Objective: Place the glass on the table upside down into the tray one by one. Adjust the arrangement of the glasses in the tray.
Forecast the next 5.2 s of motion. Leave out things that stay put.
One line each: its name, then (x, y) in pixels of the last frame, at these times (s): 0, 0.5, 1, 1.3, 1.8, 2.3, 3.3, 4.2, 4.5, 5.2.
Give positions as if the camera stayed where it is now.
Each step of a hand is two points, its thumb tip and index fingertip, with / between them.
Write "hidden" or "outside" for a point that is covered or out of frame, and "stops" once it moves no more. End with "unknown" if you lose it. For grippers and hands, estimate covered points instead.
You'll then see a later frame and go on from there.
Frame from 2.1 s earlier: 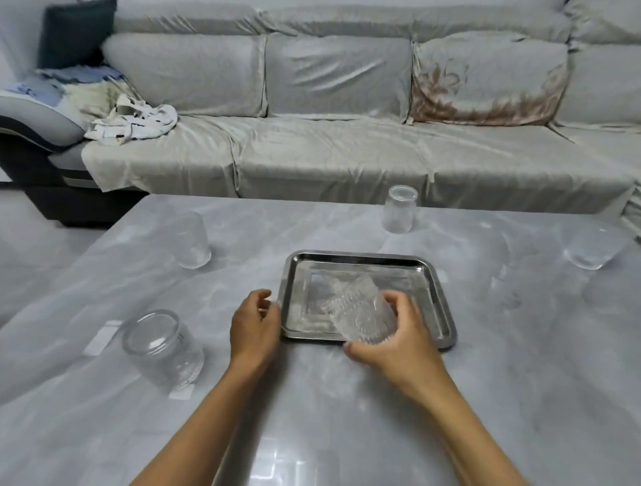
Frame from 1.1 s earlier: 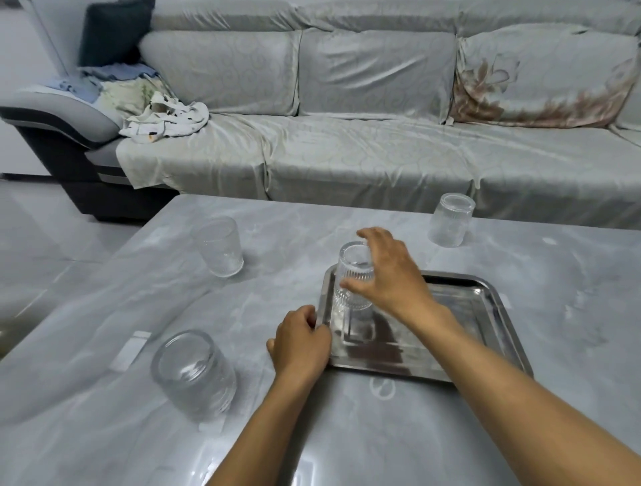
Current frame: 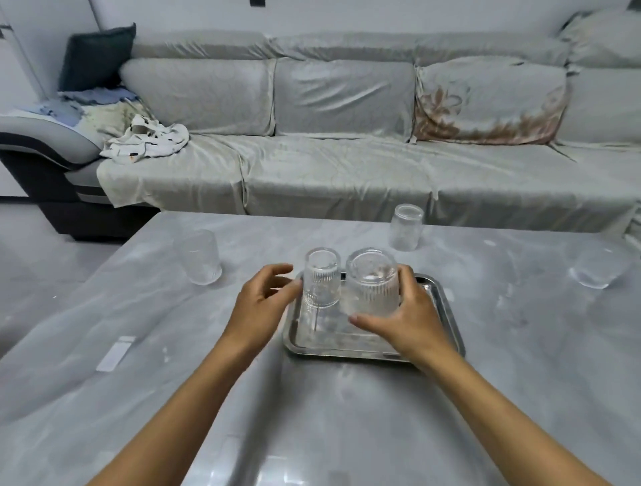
ribbed clear glass: (198, 258) (198, 258) (198, 258) (203, 258) (378, 288) (421, 277) (404, 281) stops
ribbed clear glass: outside outside outside outside outside outside outside (448, 334) (350, 308) (327, 315)
left hand: (304, 297)/(293, 277) (292, 326)/(300, 315) (242, 281)/(236, 261) (203, 263)/(197, 262) (362, 313)/(365, 307) (301, 327)/(290, 306) (429, 382)/(433, 334) (436, 353)/(409, 323) (360, 314)/(325, 283) (344, 293)/(325, 266)
right hand: (349, 316)/(380, 273) (344, 301)/(368, 269) (355, 318)/(375, 289) (345, 353)/(340, 338) (406, 264)/(367, 283) (405, 278)/(436, 261) (517, 368)/(527, 334) (461, 352)/(461, 358) (379, 352)/(390, 327) (406, 320)/(404, 300)

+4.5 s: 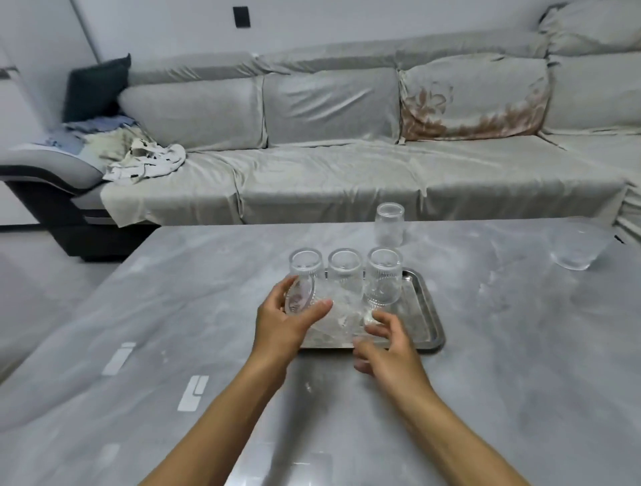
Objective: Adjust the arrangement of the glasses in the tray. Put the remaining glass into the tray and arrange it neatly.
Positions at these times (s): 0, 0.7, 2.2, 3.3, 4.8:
ribbed clear glass: (322, 300) (306, 308) (304, 308) (299, 302) (299, 302)
ribbed clear glass: (390, 224) (390, 224) (360, 283) (347, 307) (347, 307)
ribbed clear glass: (579, 246) (579, 246) (579, 246) (579, 246) (400, 292)
left hand: (331, 304)/(302, 279) (321, 287)/(304, 264) (306, 309)/(305, 286) (512, 327)/(496, 289) (367, 305)/(334, 257)
right hand: (355, 340)/(364, 316) (379, 308)/(377, 290) (350, 283)/(365, 258) (578, 281)/(584, 261) (377, 312)/(405, 276)

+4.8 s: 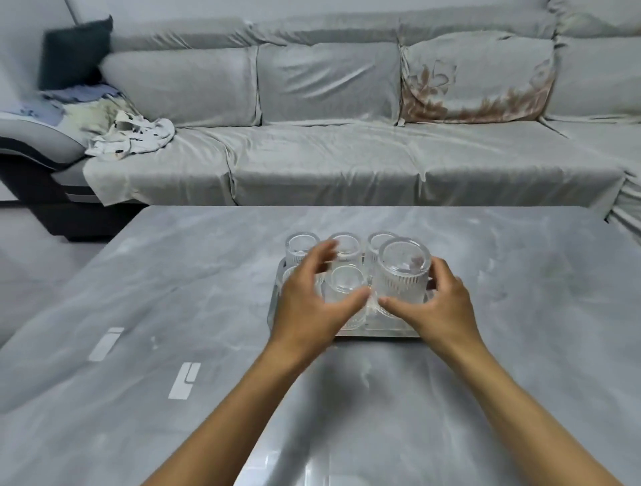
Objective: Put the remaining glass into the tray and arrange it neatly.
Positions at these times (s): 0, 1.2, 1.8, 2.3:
ribbed clear glass: (293, 281) (302, 294) stops
ribbed clear glass: (402, 280) (393, 293) (388, 289) (388, 289)
left hand: (370, 294)/(335, 242) (287, 317)/(292, 260) (281, 289)/(280, 251) (276, 313)/(278, 272)
right hand: (379, 300)/(408, 263) (412, 314)/(395, 257) (342, 355)/(331, 333) (341, 340)/(330, 311)

